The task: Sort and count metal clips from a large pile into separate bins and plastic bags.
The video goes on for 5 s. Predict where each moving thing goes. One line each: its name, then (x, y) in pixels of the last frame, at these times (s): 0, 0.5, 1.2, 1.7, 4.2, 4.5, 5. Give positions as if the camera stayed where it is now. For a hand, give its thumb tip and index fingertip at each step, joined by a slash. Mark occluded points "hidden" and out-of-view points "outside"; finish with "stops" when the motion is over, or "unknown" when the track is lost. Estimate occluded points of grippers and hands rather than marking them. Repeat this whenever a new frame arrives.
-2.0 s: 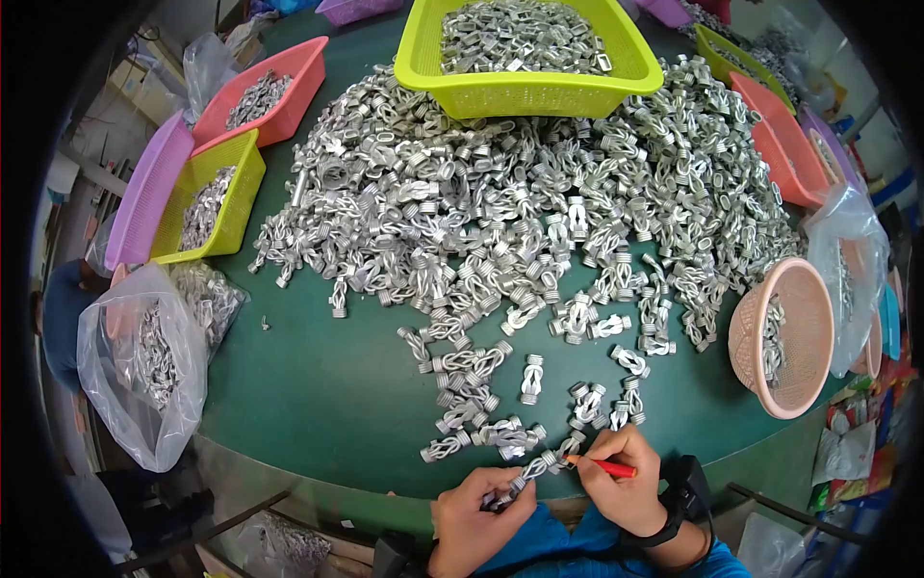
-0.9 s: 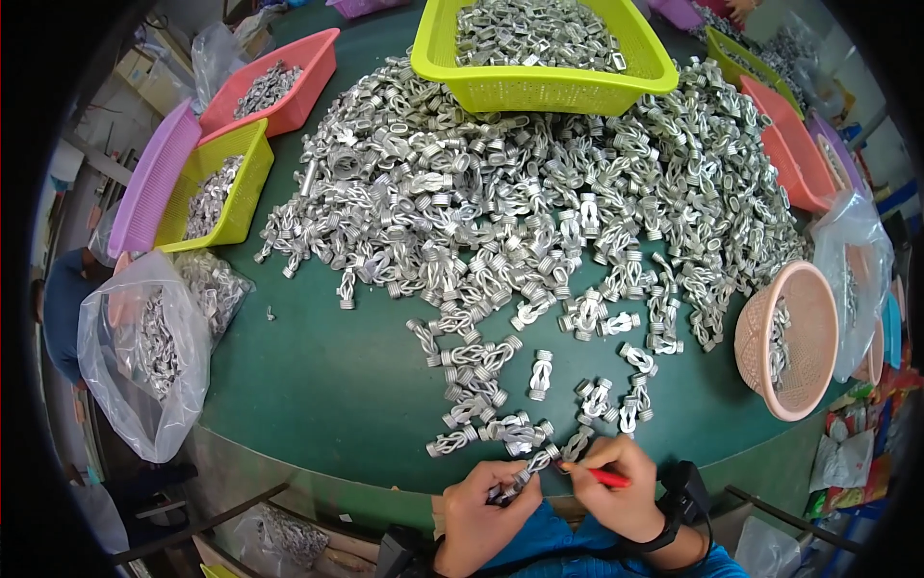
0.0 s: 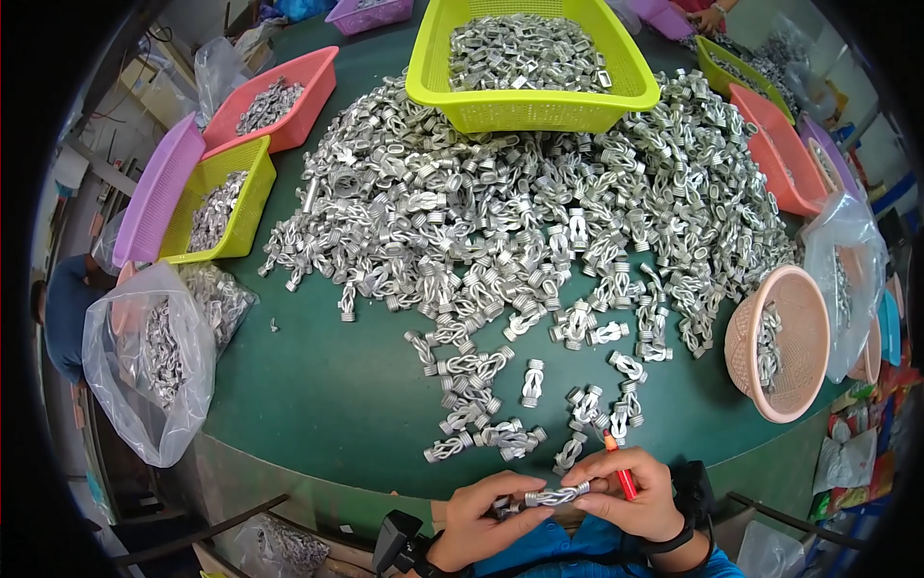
red pencil-like tool: (622, 474) (612, 461) (647, 479) (902, 356) (672, 440) (680, 448) (649, 446)
silver metal clip: (556, 496) (578, 487) (586, 488) hidden hidden hidden hidden
handful of silver metal clips: (504, 506) (516, 503) (533, 499) (488, 438) (540, 481) (539, 476) (576, 494)
silver metal clip: hidden hidden hidden (568, 459) (612, 456) (612, 459) (614, 464)
left hand: (548, 512)/(538, 479) (602, 513)/(594, 487) (566, 496)/(565, 472) (519, 428)/(514, 406) (586, 479)/(589, 449) (584, 472)/(583, 442) (620, 480)/(616, 459)
right hand: (585, 503)/(586, 469) (591, 474)/(577, 450) (589, 502)/(613, 468) (888, 325)/(907, 311) (631, 463)/(641, 428) (632, 479)/(651, 439) (618, 460)/(617, 429)

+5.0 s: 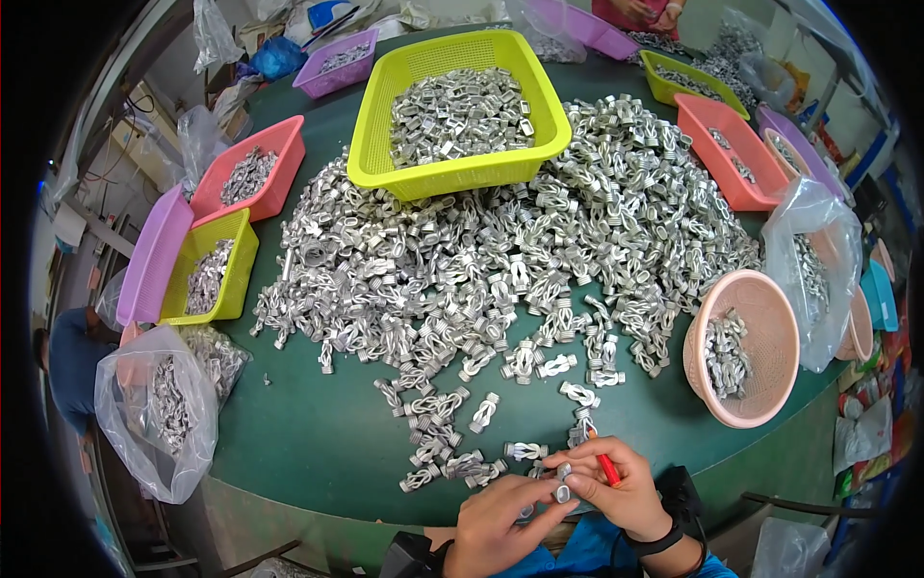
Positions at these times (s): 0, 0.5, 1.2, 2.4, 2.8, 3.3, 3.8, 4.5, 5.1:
red pencil-like tool: (606, 465) (626, 469) (613, 474) (595, 452) (586, 384) (567, 389) (594, 403) (624, 423) (612, 444)
handful of silver metal clips: (525, 512) (510, 503) hidden (494, 513) (556, 503) (506, 499) (501, 504) (499, 493) (496, 499)
silver metal clip: hidden hidden hidden hidden hidden hidden hidden (565, 427) (551, 463)
left hand: (568, 498)/(562, 479) (548, 495)/(543, 476) (550, 497)/(555, 507) (533, 512)/(530, 513) (577, 492)/(574, 480) (530, 482)/(526, 469) (535, 487)/(533, 478) (534, 474)/(523, 449) (528, 485)/(530, 474)
right hand: (577, 481)/(572, 452) (579, 491)/(591, 460) (575, 498)/(579, 472) (575, 465)/(569, 441) (575, 395)/(561, 366) (549, 405)/(546, 386) (581, 412)/(581, 391) (578, 438)/(601, 424) (575, 464)/(589, 441)

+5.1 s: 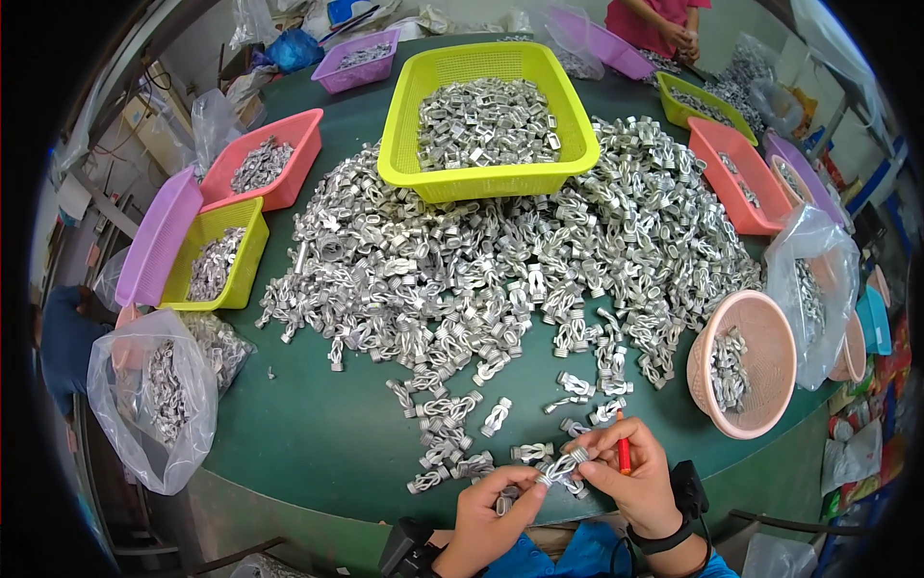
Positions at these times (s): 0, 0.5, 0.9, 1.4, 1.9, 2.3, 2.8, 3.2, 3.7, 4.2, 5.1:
red pencil-like tool: (622, 449) (617, 451) (621, 456) (621, 457) (616, 460) (612, 459) (625, 461) (624, 493) (615, 411) (624, 449) (553, 427)
handful of silver metal clips: (505, 501) (502, 498) (499, 503) (502, 502) (498, 506) (509, 514) (507, 515) (526, 504) (500, 505) (510, 497) (459, 488)
silver metal clip: (562, 467) (557, 468) (557, 479) (558, 478) (553, 483) (560, 486) (562, 479) (565, 486) hidden hidden hidden
silver metal clip: (564, 403) (564, 403) (564, 403) (564, 403) (564, 403) (564, 403) (564, 403) (564, 403) (564, 402) (566, 477) hidden
left hand: (537, 488)/(539, 477) (541, 491)/(538, 473) (547, 495)/(534, 477) (548, 495)/(536, 472) (546, 496)/(537, 474) (558, 507)/(553, 476) (549, 499)/(543, 471) (561, 493)/(560, 467) (526, 518)/(516, 501) (542, 483)/(539, 461) (493, 473)/(490, 463)
right hand: (586, 468)/(600, 446) (584, 472)/(596, 448) (587, 478)/(598, 456) (588, 476)/(598, 452) (586, 474)/(591, 454) (585, 475)/(592, 451) (585, 482)/(598, 450) (575, 499)/(589, 490) (591, 412)/(595, 398) (588, 467)/(596, 453) (549, 447)/(542, 422)

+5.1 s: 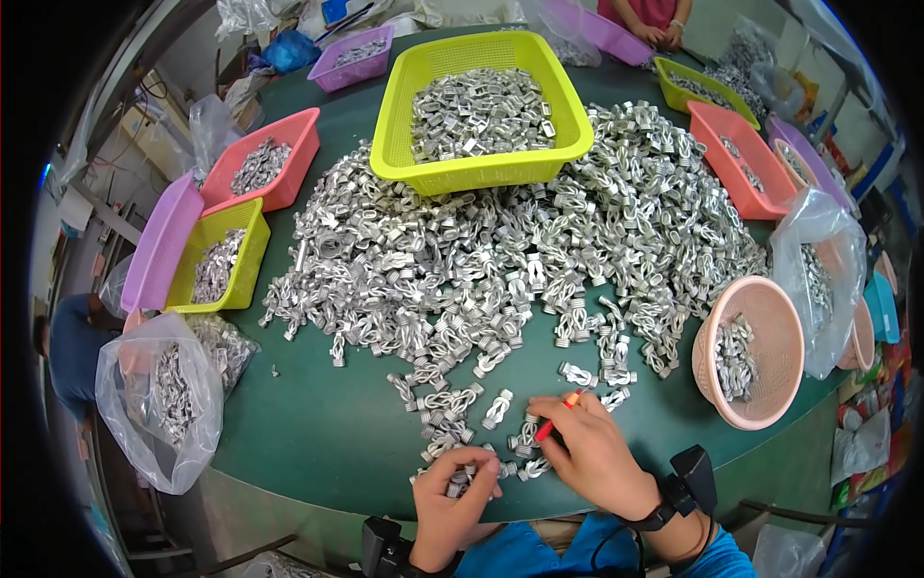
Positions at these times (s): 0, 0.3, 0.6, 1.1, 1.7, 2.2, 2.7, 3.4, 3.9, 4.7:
red pencil-like tool: (554, 419) (559, 418) (554, 424) (586, 435) (604, 452) (601, 455) (624, 467) (617, 453) (598, 460) (616, 478)
handful of silver metal clips: (461, 481) (471, 483) (467, 483) (482, 479) (499, 493) (500, 494) (501, 499) (507, 495) (518, 510) (527, 489)
silver metal clip: hidden hidden hidden (544, 462) (561, 469) (553, 470) (560, 479) (560, 471) (561, 476) (568, 481)
left hand: (494, 466)/(491, 457) (506, 472)/(502, 460) (502, 471)/(500, 460) (516, 470)/(508, 449) (532, 485)/(537, 469) (535, 489)/(538, 470) (541, 497)/(538, 465) (543, 493)/(537, 465) (555, 497)/(551, 472) (554, 480)/(550, 461)
right hand: (550, 440)/(543, 414) (553, 435)/(539, 418) (556, 438)/(540, 424) (575, 447)/(567, 439) (585, 474)/(586, 450) (581, 473)/(581, 449) (586, 492)/(602, 466) (584, 479)/(598, 448) (581, 474)/(577, 451) (568, 490)/(588, 472)

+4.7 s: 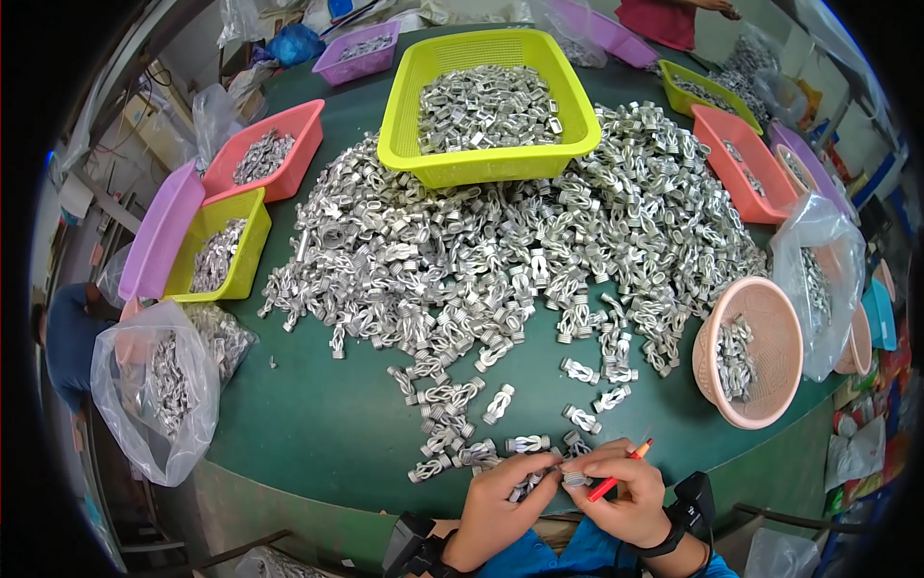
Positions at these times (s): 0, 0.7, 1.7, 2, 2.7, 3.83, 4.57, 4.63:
red pencil-like tool: (618, 474) (623, 449) (586, 497) (591, 488) (656, 466) (608, 464) (577, 499) (573, 500)
handful of silver metal clips: (527, 486) (480, 505) (494, 483) (468, 498) hidden hidden hidden hidden
silver metal clip: hidden (579, 450) (559, 468) (552, 473) (622, 455) (547, 482) (524, 497) (526, 496)
silver metal clip: hidden (576, 472) (556, 500) (564, 489) (583, 465) stops
left hand: (555, 476)/(551, 457) (494, 513)/(488, 480) (524, 473)/(523, 461) (500, 493)/(499, 475) (147, 383)/(142, 376) (531, 500)/(534, 471) (511, 509)/(508, 502) (512, 510)/(509, 503)
right hand: (569, 486)/(590, 468) (595, 465)/(607, 447) (561, 524)/(573, 505) (562, 496)/(566, 484) (627, 465)/(641, 446) (585, 479)/(580, 453) (559, 500)/(560, 483) (551, 507)/(558, 492)

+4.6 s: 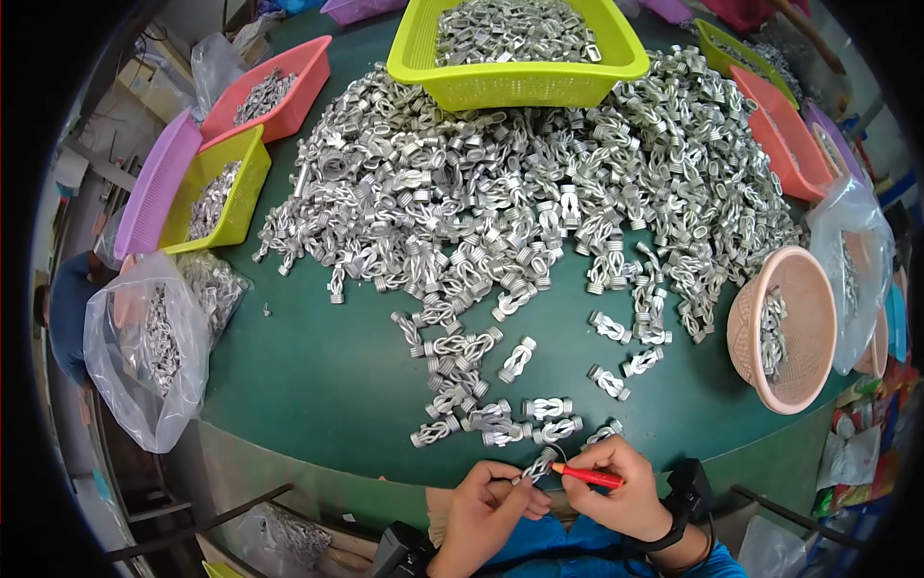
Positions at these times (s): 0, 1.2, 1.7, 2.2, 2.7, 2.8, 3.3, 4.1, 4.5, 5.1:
red pencil-like tool: (592, 475) (618, 473) (623, 460) (639, 462) (623, 457) (621, 457) (647, 472) (834, 408) (679, 452) (616, 473)
silver metal clip: (539, 465) (541, 467) (560, 482) (568, 475) (565, 472) (568, 472) (577, 459) hidden hidden hidden
silver metal clip: (557, 429) (557, 429) (557, 429) (557, 429) (557, 429) (557, 429) (557, 429) (557, 429) (557, 429) (536, 465)
silver metal clip: (547, 409) (547, 409) (547, 409) (547, 409) (547, 409) (547, 409) (547, 409) (547, 409) (548, 406) (563, 428)
left hand: (523, 480)/(520, 473) (523, 485)/(523, 471) (548, 505)/(545, 484) (548, 495)/(542, 467) (560, 492)/(555, 467) (564, 492)/(563, 466) (565, 464)/(561, 441) (524, 441)/(518, 420) (533, 425)/(530, 408) (519, 482)/(523, 465)
right hand: (567, 481)/(576, 465) (588, 470)/(584, 451) (592, 470)/(587, 455) (592, 487)/(604, 459) (581, 477)/(590, 447) (582, 476)/(588, 446) (587, 480)/(611, 461) (834, 369)/(841, 363) (637, 448)/(644, 442) (595, 473)/(587, 455)

